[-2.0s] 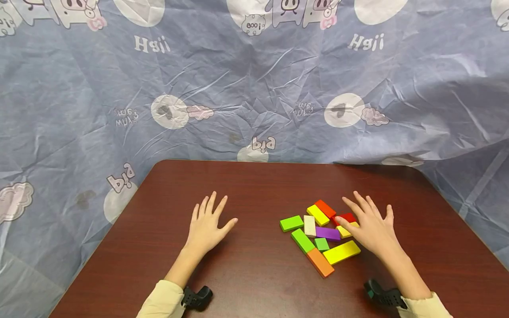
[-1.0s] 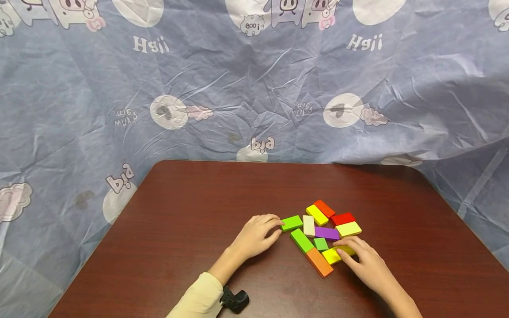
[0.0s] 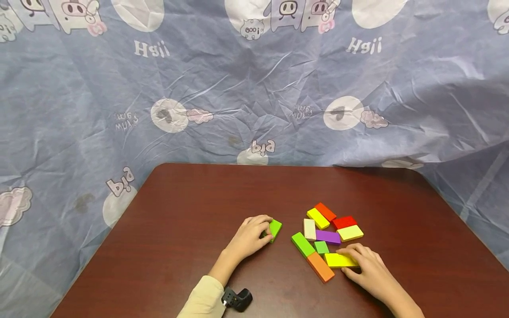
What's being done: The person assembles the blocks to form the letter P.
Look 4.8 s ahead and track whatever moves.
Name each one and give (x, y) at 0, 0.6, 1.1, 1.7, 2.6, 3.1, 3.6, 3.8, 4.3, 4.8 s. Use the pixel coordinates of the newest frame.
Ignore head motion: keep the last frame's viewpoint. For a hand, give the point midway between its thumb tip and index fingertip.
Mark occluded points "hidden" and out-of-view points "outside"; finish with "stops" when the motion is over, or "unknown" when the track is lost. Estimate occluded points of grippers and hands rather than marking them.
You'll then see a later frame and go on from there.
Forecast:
long yellow block: (342, 261) (341, 260) (288, 267) (262, 268) (266, 264) stops
right hand: (345, 261) (340, 258) (284, 263) (274, 255) (271, 252) (271, 251) (271, 251) (271, 251) (273, 250) (303, 244)

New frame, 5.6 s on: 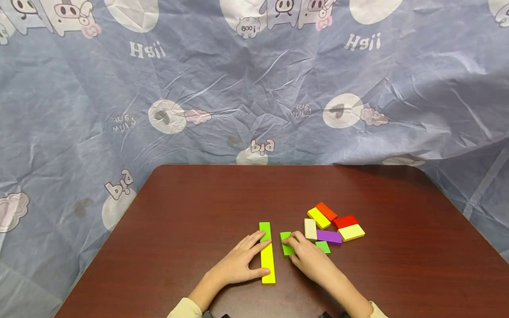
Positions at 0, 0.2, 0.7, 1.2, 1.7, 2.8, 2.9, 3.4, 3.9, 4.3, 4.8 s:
green rectangular block: (288, 244) (287, 238) (277, 214) (264, 212) stops
cream block: (310, 229) (310, 229) (310, 229) (310, 229) (310, 229) hidden hidden (301, 225) (282, 229) stops
right hand: (291, 250) (291, 244) (280, 221) (270, 216) (269, 218) (292, 225) (301, 227) (306, 230) (287, 234) stops

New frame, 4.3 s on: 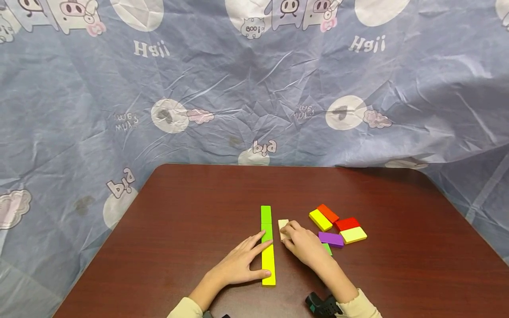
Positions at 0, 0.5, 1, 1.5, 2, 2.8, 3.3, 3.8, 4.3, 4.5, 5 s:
cream block: (284, 230) (283, 228) (282, 219) (280, 201) (271, 193) (265, 198) stops
right hand: (288, 237) (287, 237) (288, 226) (285, 209) (276, 201) (271, 205) (271, 205) (270, 207) (287, 211) (303, 215) (317, 219)

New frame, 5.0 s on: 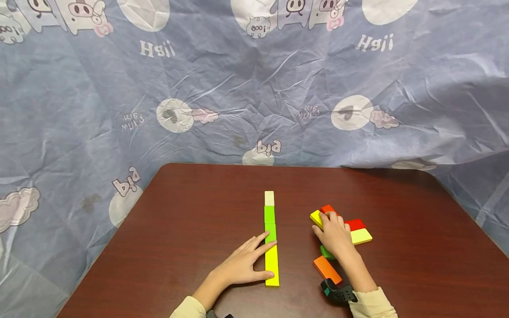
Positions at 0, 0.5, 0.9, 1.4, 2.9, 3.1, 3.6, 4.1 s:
short yellow block: (319, 220) (298, 221) (294, 223) (282, 222) (280, 185) (274, 182) (268, 184) hidden
right hand: (322, 221) (304, 222) (299, 228) (289, 233) (286, 191) (280, 189) (274, 190) unknown

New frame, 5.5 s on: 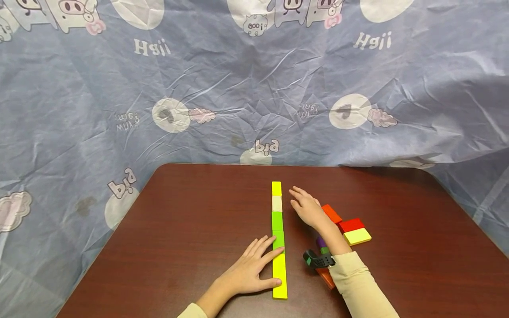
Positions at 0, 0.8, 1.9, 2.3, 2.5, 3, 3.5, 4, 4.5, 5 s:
red-orange block: (332, 214) (305, 208) (297, 192) (292, 186) stops
purple block: (321, 242) (321, 242) (321, 242) (321, 242) (321, 242) (321, 242) (321, 242) (331, 244) (318, 227) (311, 224)
right hand: (296, 196) (309, 214) (301, 200) (295, 194) (294, 194) (296, 194) (325, 208) (333, 240) (324, 227) (316, 227)

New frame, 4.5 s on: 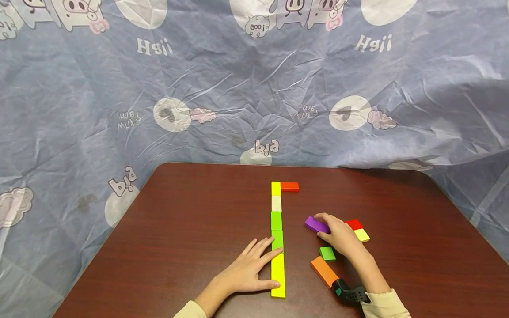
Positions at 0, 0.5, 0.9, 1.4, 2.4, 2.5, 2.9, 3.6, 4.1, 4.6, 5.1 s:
purple block: (317, 226) (310, 223) (313, 214) (311, 198) (308, 194) stops
red block: (354, 224) (354, 224) (354, 224) (354, 224) (354, 224) (354, 224) (348, 227) (325, 219) (320, 211) stops
pale yellow block: (362, 235) (362, 235) (362, 235) (362, 235) (362, 235) (362, 235) (351, 242) (362, 234) stops
right hand: (323, 227) (315, 227) (319, 221) (318, 203) (324, 206) (330, 211) (356, 228) (327, 221) (326, 214) stops

